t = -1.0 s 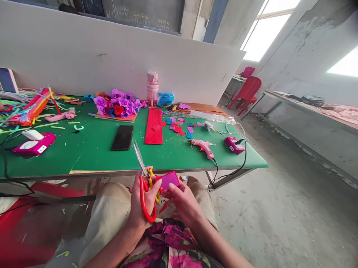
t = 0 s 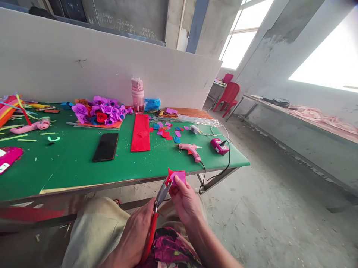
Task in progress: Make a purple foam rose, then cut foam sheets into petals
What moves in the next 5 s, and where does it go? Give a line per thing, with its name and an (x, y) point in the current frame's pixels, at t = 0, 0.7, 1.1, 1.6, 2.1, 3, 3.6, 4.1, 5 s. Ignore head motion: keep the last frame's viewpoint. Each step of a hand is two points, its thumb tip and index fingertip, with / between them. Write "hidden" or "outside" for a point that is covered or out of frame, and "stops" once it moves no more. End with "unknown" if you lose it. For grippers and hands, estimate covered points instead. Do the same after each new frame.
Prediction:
red-handled scissors: (156, 209) (157, 209) (157, 208) (159, 207) (152, 214) (159, 210) (160, 207) (159, 208) (144, 204)
purple foam petal: (179, 178) (181, 178) (178, 181) (180, 183) (185, 180) (182, 182) (179, 185) (178, 185) (167, 198)
red foam petal piece: (172, 176) (175, 176) (171, 180) (171, 181) (177, 179) (173, 181) (172, 185) (171, 185) (169, 194)
left hand: (152, 218)/(160, 201) (154, 219)/(162, 204) (154, 218)/(162, 199) (156, 218)/(164, 198) (153, 216)/(159, 200) (156, 219)/(164, 203) (155, 216)/(164, 202) (154, 219)/(163, 207) (156, 204)/(154, 192)
right hand: (177, 176)/(176, 177) (178, 176)/(178, 179) (175, 180)/(173, 182) (175, 181)/(174, 182) (182, 177)/(181, 176) (177, 181)/(175, 180) (175, 184)/(172, 184) (175, 184)/(174, 185) (163, 200)/(163, 201)

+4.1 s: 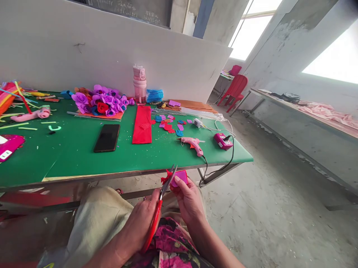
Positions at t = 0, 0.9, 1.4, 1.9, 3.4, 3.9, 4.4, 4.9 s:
red-handled scissors: (160, 199) (145, 196) (148, 193) (154, 207) (164, 202) (167, 201) (168, 201) (160, 199)
purple foam petal: (180, 178) (168, 191) (168, 190) (181, 183) (187, 180) (187, 181) (186, 181) (184, 181)
red foam petal piece: (173, 178) (170, 186) (169, 185) (179, 178) hidden hidden hidden (179, 179)
left hand: (155, 209)/(163, 198) (157, 196)/(155, 184) (157, 194)/(156, 181) (150, 215)/(157, 206) (162, 208)/(169, 194) (164, 208)/(171, 191) (164, 208)/(171, 191) (164, 201)/(166, 191)
right hand: (176, 177)/(175, 178) (164, 192)/(164, 193) (163, 191)/(163, 194) (175, 184)/(174, 183) (181, 177)/(180, 177) (181, 178)/(180, 177) (181, 178)/(179, 178) (180, 178)/(181, 181)

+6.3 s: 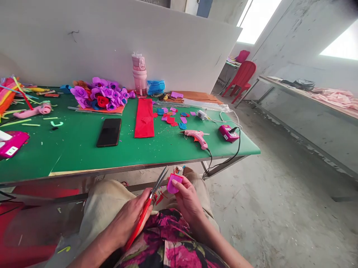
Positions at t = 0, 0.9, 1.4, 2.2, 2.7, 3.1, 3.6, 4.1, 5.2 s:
red-handled scissors: (149, 200) (155, 203) (157, 203) (158, 202) (144, 191) (146, 188) (147, 189) (147, 188) (152, 199)
purple foam petal: (175, 183) (174, 185) (177, 184) (176, 184) (170, 190) (163, 197) (169, 190) (168, 187) (179, 176)
red foam petal piece: (175, 177) (173, 178) (175, 177) (173, 179) (172, 180) (163, 188) (167, 186) (166, 184) (178, 173)
left hand: (152, 204)/(157, 198) (154, 208)/(159, 203) (154, 213)/(159, 205) (157, 209)/(161, 204) (154, 193)/(154, 184) (159, 192)/(155, 179) (162, 192)/(156, 179) (162, 189)/(153, 175) (153, 205)/(157, 193)
right hand: (174, 180)/(173, 179) (173, 182)/(171, 180) (175, 181)/(174, 182) (174, 181)/(173, 181) (169, 186)/(170, 179) (162, 194)/(162, 188) (167, 186)/(167, 188) (166, 186)/(164, 187) (176, 177)/(176, 178)

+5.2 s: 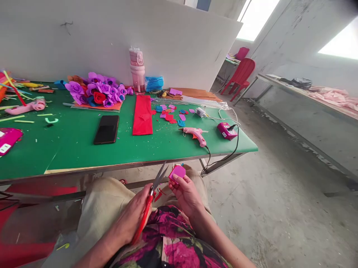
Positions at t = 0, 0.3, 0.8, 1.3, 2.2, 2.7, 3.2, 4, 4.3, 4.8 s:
red-handled scissors: (150, 197) (145, 188) (150, 191) (146, 198) (147, 203) (149, 202) (148, 202) (142, 200) (140, 199) (141, 197)
purple foam petal: (177, 173) (168, 180) (161, 199) (173, 182) (174, 184) (174, 185) (173, 187) (173, 187) (171, 187) (160, 207)
red foam petal piece: (176, 170) (167, 177) (161, 192) (170, 178) (171, 179) (171, 179) (171, 181) (171, 180) (170, 182) (163, 188)
left hand: (151, 202)/(155, 190) (156, 189)/(154, 178) (157, 198)/(163, 184) (144, 208)/(153, 192) (143, 212)/(154, 200) (143, 209)/(154, 200) (142, 210)/(152, 204) unknown
right hand: (174, 174)/(174, 175) (165, 182)/(164, 182) (157, 202)/(156, 196) (172, 179)/(170, 181) (171, 182)/(171, 186) (171, 183)/(171, 186) (170, 183)/(170, 186) (169, 184)/(169, 188) (169, 184)/(169, 187) (159, 201)/(159, 201)

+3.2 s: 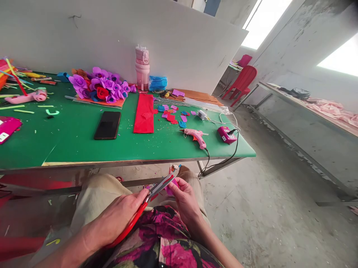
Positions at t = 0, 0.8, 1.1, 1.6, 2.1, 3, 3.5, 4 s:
red-handled scissors: (145, 200) (140, 198) (138, 197) (139, 194) (130, 200) (132, 148) (142, 136) (138, 137)
purple foam petal: (172, 186) (172, 187) (170, 186) (158, 206) (156, 203) (169, 163) (189, 111) (184, 101)
red foam petal piece: (170, 180) (170, 180) (169, 182) (162, 187) (153, 194) (152, 153) hidden hidden
right hand: (169, 183)/(168, 185) (168, 183)/(167, 187) (168, 183)/(167, 186) (158, 199)/(157, 200) (165, 202)/(159, 199) (170, 164)/(170, 164) (185, 112)/(189, 116) (184, 104)/(185, 104)

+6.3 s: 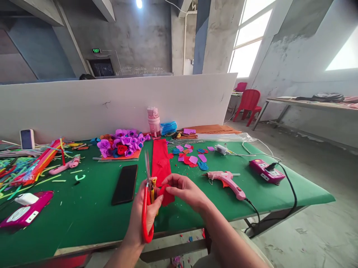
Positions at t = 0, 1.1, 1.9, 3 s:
red-handled scissors: (150, 192) (142, 194) (145, 212) outside
red foam petal piece: (164, 191) (159, 196) (173, 185) outside
left hand: (164, 193)/(157, 181) (156, 192)/(148, 181) (144, 223)/(150, 216) outside
right hand: (166, 189)/(164, 188) (158, 188)/(158, 192) (169, 179)/(169, 185) (160, 267)/(159, 266)

